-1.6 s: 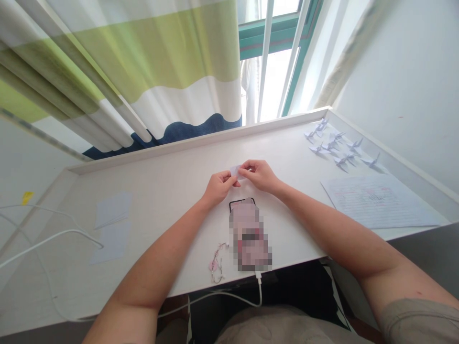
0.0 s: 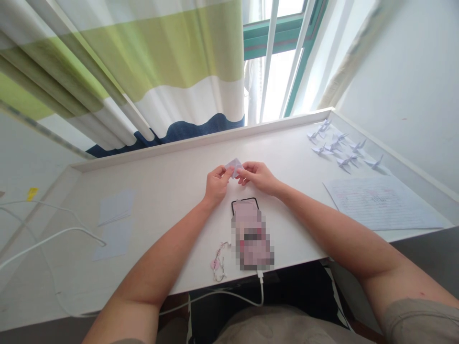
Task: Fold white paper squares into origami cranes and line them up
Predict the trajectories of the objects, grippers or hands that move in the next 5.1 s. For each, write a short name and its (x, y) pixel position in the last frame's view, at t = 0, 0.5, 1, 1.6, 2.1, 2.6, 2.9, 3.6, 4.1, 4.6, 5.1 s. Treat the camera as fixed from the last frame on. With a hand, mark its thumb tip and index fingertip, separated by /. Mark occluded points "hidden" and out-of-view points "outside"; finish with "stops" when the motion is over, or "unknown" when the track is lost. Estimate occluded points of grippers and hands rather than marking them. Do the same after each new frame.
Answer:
left hand: (235, 165)/(232, 175) (240, 169)/(236, 178) (241, 169)/(237, 176) (243, 170)/(238, 180) (247, 174)/(243, 185) (245, 174)/(244, 183) (246, 175)/(243, 183) (237, 167)/(234, 173) (239, 171)/(238, 168) (241, 173)/(240, 168) (236, 169)/(236, 176)
right hand: (235, 169)/(237, 174) (236, 167)/(241, 175) (236, 166)/(243, 175) (237, 167)/(240, 173) (238, 162)/(243, 172) (240, 161)/(244, 170) (240, 162)/(243, 170) (234, 168)/(238, 175) (238, 164)/(242, 173) (233, 169)/(242, 179) (242, 168)/(242, 165)

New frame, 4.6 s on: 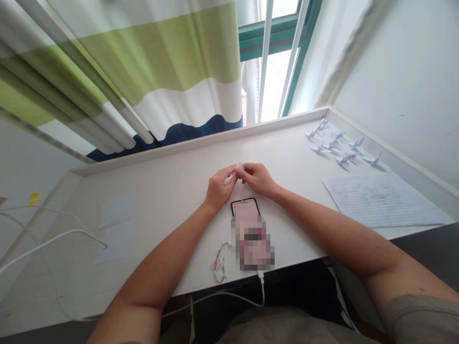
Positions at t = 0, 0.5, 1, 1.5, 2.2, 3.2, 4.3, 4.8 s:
left hand: (240, 173)/(239, 168) (234, 169)/(234, 177) (236, 167)/(238, 179) (241, 173)/(242, 178) (241, 174)/(238, 169) (236, 167)/(233, 168) (237, 169)/(234, 173) (239, 171)/(236, 170)
right hand: (232, 170)/(241, 180) (241, 168)/(240, 165) (237, 170)/(236, 170) (237, 168)/(237, 166) (236, 168)/(239, 165) (233, 172)/(237, 170) (233, 174)/(236, 173) (235, 169)/(240, 167)

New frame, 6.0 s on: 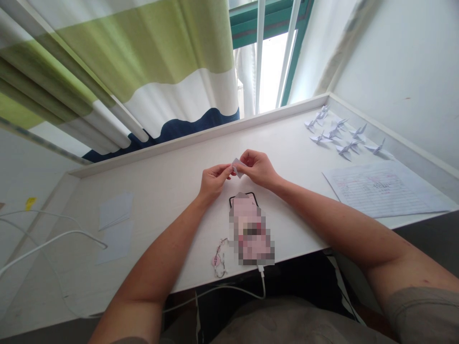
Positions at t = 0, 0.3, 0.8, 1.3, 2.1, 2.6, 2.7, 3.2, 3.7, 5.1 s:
left hand: (236, 166)/(235, 167) (233, 165)/(233, 167) (240, 168)/(233, 166) (241, 169)/(240, 173) (241, 171)/(240, 175) (240, 168)/(237, 175) (240, 168)/(237, 175) (243, 172)/(237, 177) (234, 165)/(239, 174) (241, 168)/(238, 175)
right hand: (229, 166)/(243, 166) (232, 162)/(237, 165) (231, 165)/(235, 166) (234, 160)/(242, 161) (234, 161)/(237, 164) (237, 159)/(239, 154) (235, 163)/(238, 156) (233, 163)/(236, 162) (236, 160)/(239, 160) (233, 165)/(234, 164)

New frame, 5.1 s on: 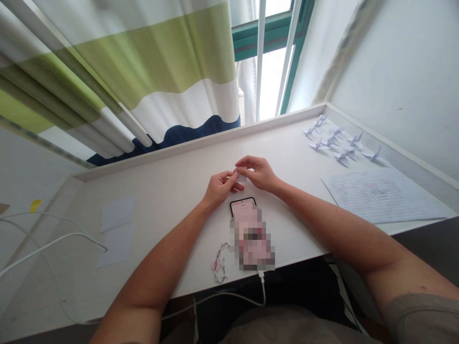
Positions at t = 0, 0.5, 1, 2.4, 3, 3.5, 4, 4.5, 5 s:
small folded white paper: (240, 176) (230, 170) (232, 170) (236, 168) (234, 167) (233, 168) (236, 170) (233, 170) (235, 178)
left hand: (242, 173)/(239, 180) (230, 166)/(230, 171) (232, 168)/(233, 171) (241, 172)/(241, 170) (239, 170)/(239, 171) (239, 170)/(237, 172) (241, 172)/(239, 174) (237, 170)/(233, 179) (235, 181)/(233, 175)
right hand: (234, 170)/(235, 169) (237, 175)/(230, 174) (234, 177)/(231, 180) (235, 165)/(237, 165) (234, 168)/(239, 164) (234, 170)/(237, 169) (236, 171)/(240, 169) (234, 170)/(233, 165) (240, 182)/(239, 185)

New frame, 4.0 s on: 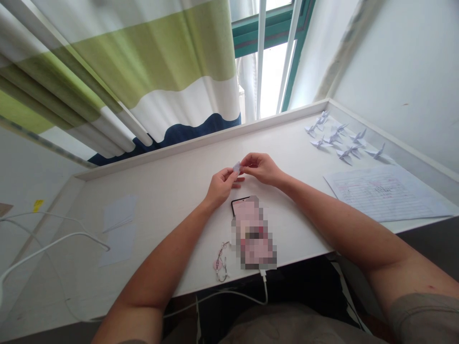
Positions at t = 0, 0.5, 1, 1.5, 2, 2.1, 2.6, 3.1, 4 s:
small folded white paper: (237, 168) (234, 168) (236, 176) stops
left hand: (242, 170)/(241, 173) (238, 169)/(234, 177) (237, 180)/(234, 174) (235, 181)/(237, 177) (235, 182)/(236, 175) (235, 182)/(236, 177) (234, 179)/(229, 181) (235, 181)/(234, 182) (236, 181)/(234, 179)
right hand: (237, 170)/(241, 168) (235, 169)/(234, 164) (242, 180)/(240, 184) (241, 183)/(238, 184) (243, 182)/(235, 181) (243, 181)/(235, 181) (243, 180)/(238, 184) stops

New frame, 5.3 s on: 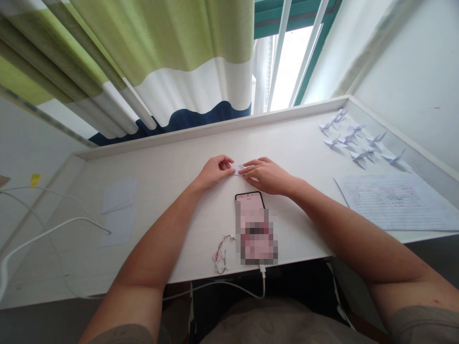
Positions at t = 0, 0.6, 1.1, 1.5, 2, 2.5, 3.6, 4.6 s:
left hand: (235, 171)/(233, 165) (234, 171)/(236, 173) (235, 171)/(236, 172) (238, 172)/(240, 173) (240, 174)/(241, 173) (242, 174)/(243, 175) (240, 172)/(243, 173) (240, 170)/(242, 171)
right hand: (247, 179)/(241, 185) (244, 183)/(242, 186) (245, 182)/(236, 182) (250, 172)/(243, 174) (246, 171)/(243, 175) (243, 169)/(246, 171) stops

